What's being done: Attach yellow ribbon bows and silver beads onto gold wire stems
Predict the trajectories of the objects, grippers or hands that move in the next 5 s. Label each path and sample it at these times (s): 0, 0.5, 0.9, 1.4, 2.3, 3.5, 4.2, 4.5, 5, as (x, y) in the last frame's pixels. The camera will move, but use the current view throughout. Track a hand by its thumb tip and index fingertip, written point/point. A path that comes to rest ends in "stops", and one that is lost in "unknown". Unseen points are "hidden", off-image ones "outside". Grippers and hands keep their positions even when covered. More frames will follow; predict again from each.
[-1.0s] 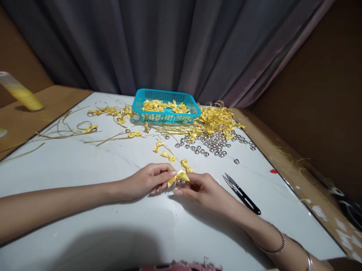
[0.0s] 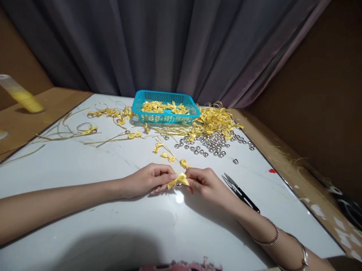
yellow ribbon bow with silver bead: (179, 180) (179, 184) (179, 175) (177, 176) (179, 178) (180, 187) (177, 178) stops
left hand: (179, 175)/(172, 185) (179, 178)/(170, 189) (181, 176)/(173, 185) (181, 183)/(175, 188) (179, 175)/(174, 187) (179, 186)/(169, 197) (178, 175)/(173, 188) stops
right hand: (185, 181)/(191, 191) (182, 190)/(185, 192) (180, 175)/(188, 190) (182, 177)/(189, 192) (182, 187)/(189, 191) (181, 176)/(195, 189) (182, 181)/(181, 189) (181, 178)/(188, 192) (177, 184)/(176, 195)

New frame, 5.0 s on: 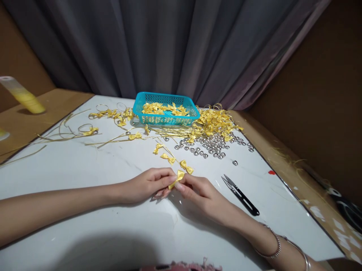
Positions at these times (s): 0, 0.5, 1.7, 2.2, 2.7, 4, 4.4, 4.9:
yellow ribbon bow with silver bead: (177, 179) (176, 180) (177, 183) (177, 187) (177, 186) (178, 186) (178, 188) (179, 189)
left hand: (178, 177)/(172, 190) (177, 175)/(171, 189) (178, 179)/(169, 192) (178, 183)/(168, 197) (179, 181)/(170, 194) (178, 181)/(168, 193) (179, 184)/(169, 195) (179, 186)/(170, 198)
right hand: (177, 185)/(176, 195) (179, 185)/(183, 192) (177, 192)/(183, 191) (180, 195)/(178, 194) (176, 199)/(184, 196) (177, 198)/(177, 177) (184, 185)/(194, 200) (184, 198)/(187, 201)

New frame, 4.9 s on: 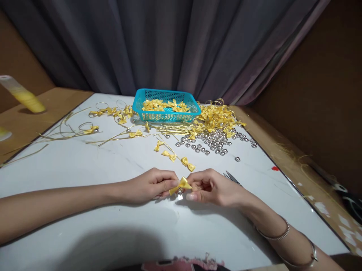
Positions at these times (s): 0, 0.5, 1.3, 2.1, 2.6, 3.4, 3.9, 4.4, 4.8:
yellow ribbon bow with silver bead: (180, 186) (181, 182) (179, 184) (177, 178) (178, 178) (173, 180) (173, 180) (175, 184) (175, 185)
left hand: (180, 183)/(171, 195) (180, 182)/(175, 193) (182, 182)/(174, 191) (179, 173)/(174, 187) (180, 177)/(176, 186) (179, 172)/(171, 186) (177, 172)/(170, 186) (179, 175)/(170, 188) (180, 177)/(171, 189)
right hand: (185, 195)/(188, 198) (175, 192)/(191, 193) (185, 175)/(194, 186) (182, 183)/(186, 189) (180, 185)/(189, 188) (177, 183)/(181, 192) (176, 181)/(180, 186) (186, 177)/(188, 187) (191, 174)/(188, 181)

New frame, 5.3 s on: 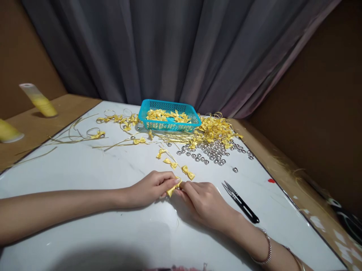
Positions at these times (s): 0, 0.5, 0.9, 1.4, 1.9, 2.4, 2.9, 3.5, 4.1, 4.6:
right hand: (179, 193)/(182, 199) (178, 190)/(179, 200) (177, 186)/(188, 203) (181, 183)/(184, 190) (185, 187)/(192, 198) (186, 183)/(191, 193) (178, 199)/(191, 199) (187, 180)/(193, 194) (180, 195)/(185, 197) (175, 195)/(190, 200)

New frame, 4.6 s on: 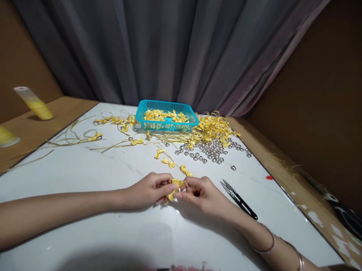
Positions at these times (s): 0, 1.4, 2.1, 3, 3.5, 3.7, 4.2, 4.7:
yellow ribbon bow with silver bead: (175, 189) (176, 184) (176, 190) (174, 179) (174, 178) (173, 179) (173, 183) (173, 185)
left hand: (179, 186)/(171, 195) (178, 183)/(170, 194) (178, 190)/(169, 199) (178, 184)/(190, 177) (172, 178)/(184, 177) (172, 178)/(183, 178) (174, 182)/(186, 186) (173, 183)/(186, 181)
right hand: (173, 194)/(188, 200) (183, 174)/(184, 186) (177, 189)/(183, 194) (180, 189)/(176, 184) (187, 190)/(182, 196) (189, 190)/(183, 194) (197, 180)/(194, 189) (201, 175)/(195, 178)

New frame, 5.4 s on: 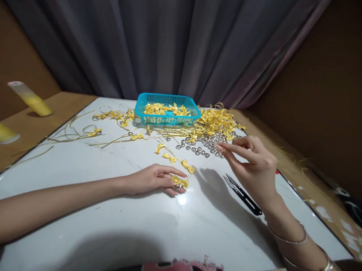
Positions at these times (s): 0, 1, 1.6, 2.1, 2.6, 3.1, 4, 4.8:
yellow ribbon bow with silver bead: (180, 182) (179, 192) (179, 197) (180, 200) stops
thin gold wire stem: hidden hidden (175, 127) (166, 133) (170, 153) (178, 162) (177, 186) (178, 200)
left hand: (180, 182)/(188, 177) (180, 184)/(186, 185) (176, 182)/(186, 185) (172, 157)/(163, 129) (170, 155)/(177, 168) (174, 161)/(176, 166) (178, 186)/(173, 200) (179, 199)/(174, 209)

